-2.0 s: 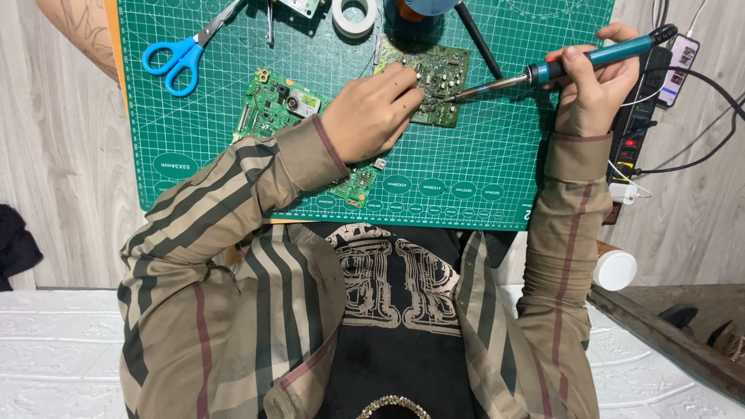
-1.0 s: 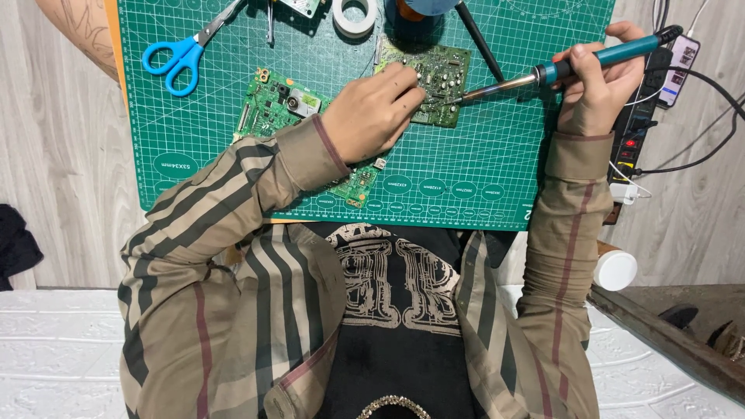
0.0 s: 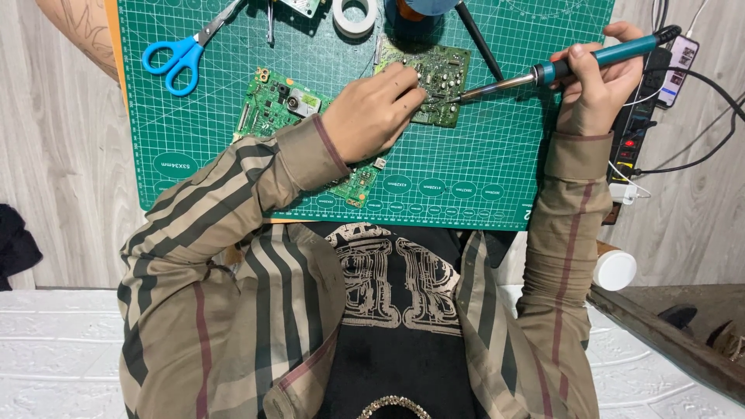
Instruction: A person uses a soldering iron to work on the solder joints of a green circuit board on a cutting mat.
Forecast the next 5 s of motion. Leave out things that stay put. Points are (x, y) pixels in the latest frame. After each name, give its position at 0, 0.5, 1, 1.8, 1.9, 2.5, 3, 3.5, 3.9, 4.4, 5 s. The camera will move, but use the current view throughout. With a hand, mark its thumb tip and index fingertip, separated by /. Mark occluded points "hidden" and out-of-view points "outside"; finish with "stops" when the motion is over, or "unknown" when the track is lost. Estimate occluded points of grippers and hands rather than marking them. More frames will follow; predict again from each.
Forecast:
teal soldering iron: (566, 68) (567, 67) (570, 67) (569, 67) (569, 67) (570, 68) (602, 55) (594, 26) (601, 25) (596, 18) (597, 25)
curved metal tweezers: hidden hidden hidden hidden hidden hidden (383, 59) (368, 50) hidden hidden hidden
left hand: (413, 101)/(415, 95) (412, 101)/(415, 94) (407, 105)/(415, 93) (411, 104)/(415, 98) (412, 103)/(416, 98) (413, 101)/(419, 94) (380, 65)/(388, 48) (370, 55)/(377, 40) (375, 70)/(380, 57) (380, 80)/(385, 67) (383, 85)/(390, 71)
right hand: (577, 48)/(612, 26) (579, 49)/(613, 24) (586, 46)/(621, 24) (585, 48)/(620, 24) (585, 48)/(619, 24) (587, 47)/(622, 25) (630, 35)/(633, 42) (623, 3)/outside outside/(612, 12) outside/(601, 8) outside/(608, 10)

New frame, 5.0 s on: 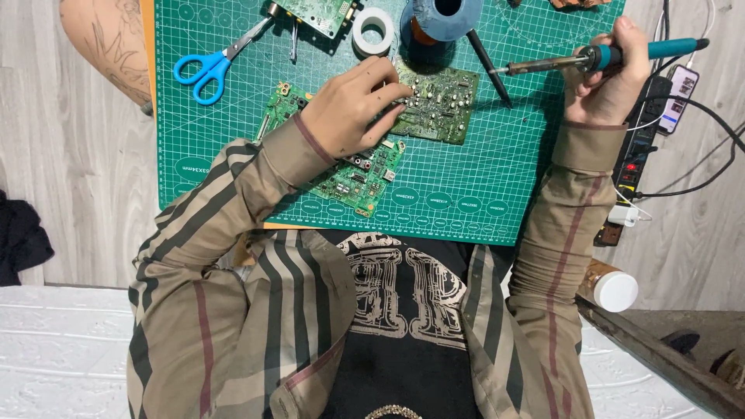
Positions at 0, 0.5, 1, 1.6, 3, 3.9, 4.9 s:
teal soldering iron: (603, 57) (605, 64) (607, 62) (614, 61) (619, 59) stops
left hand: (399, 104)/(407, 93) (395, 103)/(398, 97) (397, 97)/(401, 90) (393, 92)/(398, 81) (400, 91)/(403, 87) (408, 88)/(408, 85) (409, 92)/(412, 90)
right hand: (628, 27)/(614, 43) (628, 31)/(620, 45) (626, 30)/(618, 42) (643, 27)/(630, 39) (645, 27)/(634, 41) (643, 26)/(630, 43) (653, 21)/(627, 45)

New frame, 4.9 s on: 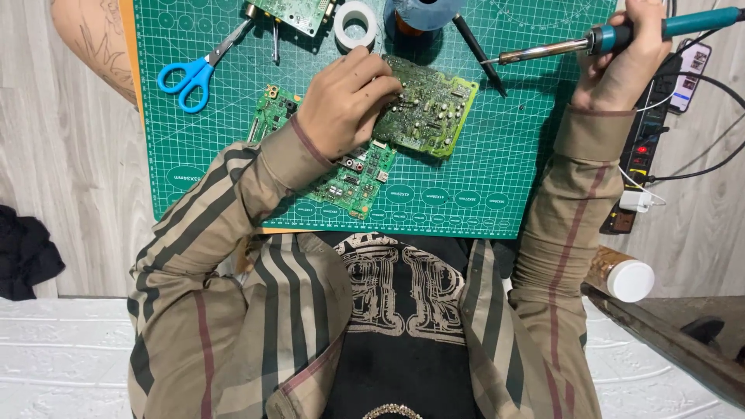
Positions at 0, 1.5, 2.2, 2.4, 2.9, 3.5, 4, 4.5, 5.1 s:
teal soldering iron: (615, 38) (620, 38) (639, 53) (608, 117) (557, 152) (555, 151) (557, 151) (555, 150) (554, 156)
right hand: outside/(621, 27) (655, 1)/(631, 24) (673, 21)/(651, 48) (646, 96)/(613, 102) (574, 144)/(561, 139) (570, 140)/(556, 136) (573, 141)/(561, 136) (568, 140)/(557, 136) (558, 150)/(558, 143)

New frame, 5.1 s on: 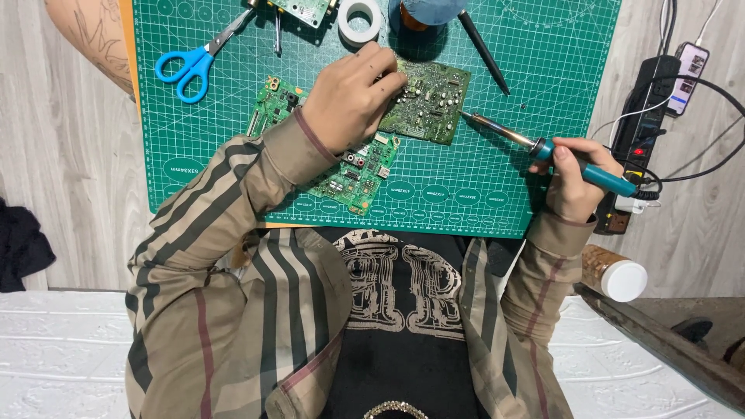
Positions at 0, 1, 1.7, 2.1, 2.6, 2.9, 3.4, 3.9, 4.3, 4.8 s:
teal soldering iron: (555, 155) (555, 156) (552, 157) (553, 159) (553, 159) (563, 160) (593, 155) (609, 152) (615, 146) (613, 143)
small olive-green circuit board: (423, 100) (422, 101) (422, 101) (422, 101) (422, 101) (424, 101) (426, 103) (425, 99) (433, 101) (445, 111)
curved metal tweezers: hidden hidden hidden hidden hidden hidden hidden (432, 94) (442, 91) (456, 92)
left hand: (396, 84)/(398, 82) (396, 83)/(398, 81) (396, 84)/(398, 80) (395, 83)/(397, 79) (396, 84)/(398, 79) (396, 80)/(399, 75) (410, 61)/(414, 60) (410, 86)/(411, 84) (419, 85)/(418, 86) (435, 105)/(443, 86)
right hand: (560, 149)/(560, 142) (562, 150)/(559, 144) (558, 153)/(559, 148) (559, 154)/(558, 150) (562, 152)/(559, 149) (573, 156)/(571, 151) (618, 161)/(610, 153) (639, 160)/(626, 152) (644, 154)/(633, 146) (641, 153)/(632, 145)

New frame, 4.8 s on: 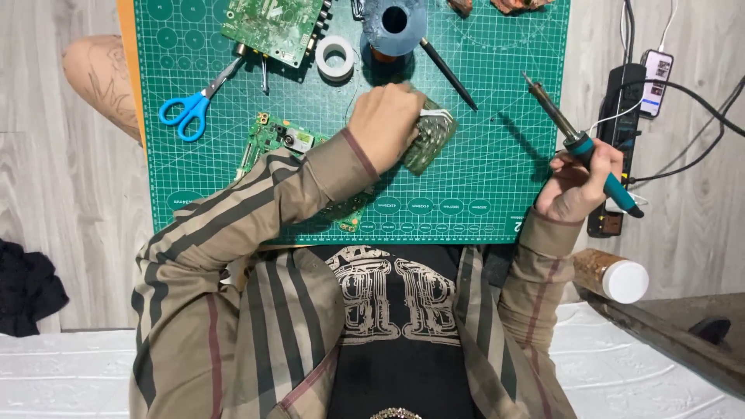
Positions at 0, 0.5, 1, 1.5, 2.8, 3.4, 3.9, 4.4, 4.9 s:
small olive-green circuit board: (419, 130) (412, 126) (430, 147) (449, 150) (443, 148) (426, 144) stops
curved metal tweezers: (428, 113) (439, 115) (463, 145) (470, 154) (403, 137) (254, 125) (133, 115) (133, 118) (129, 124)
left hand: (411, 126)/(416, 109) (411, 116)/(414, 111) (436, 137)/(440, 129) (451, 141)/(454, 134) (402, 145)/(415, 112) (275, 69)/(262, 36) (151, 109)/(151, 110) (167, 119)/(137, 87) (166, 127)/(129, 92)
right hand: (607, 152)/(598, 146) (605, 150)/(598, 144) (603, 148)/(594, 143) (610, 152)/(602, 145) (608, 143)/(604, 141) (612, 147)/(605, 148) (624, 147)/(610, 144) (609, 139)/(595, 137) (610, 134)/(596, 129)

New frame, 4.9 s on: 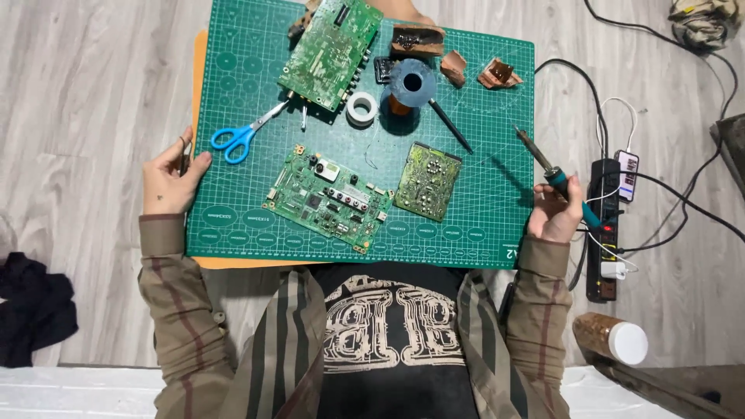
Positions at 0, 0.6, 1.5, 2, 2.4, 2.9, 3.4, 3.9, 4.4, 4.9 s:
teal soldering iron: (559, 183) (552, 202) (536, 188) stops
curved metal tweezers: (185, 152) (189, 154) (402, 153) (407, 163) (411, 170) (414, 175) (409, 175) (374, 207) (394, 139) (405, 162)
blue solder wire spool: (409, 90) (409, 90) (409, 90) (409, 90) (409, 90) (409, 90) (409, 90) (414, 117) (411, 108) (411, 108)
left hand: (214, 156)/(190, 129) (210, 158)/(195, 128) (404, 158)/(417, 142) (401, 155)/(423, 148) (406, 169)/(414, 161) (410, 162)/(420, 168) (404, 164)/(417, 171) (390, 216)/(394, 223) (393, 141)/(405, 146) (407, 167)/(419, 168)
right hand: (582, 178)/(570, 175) (569, 202)/(562, 199) (549, 189)/(547, 181) (552, 188)/(541, 183) (556, 187)/(544, 183) stops

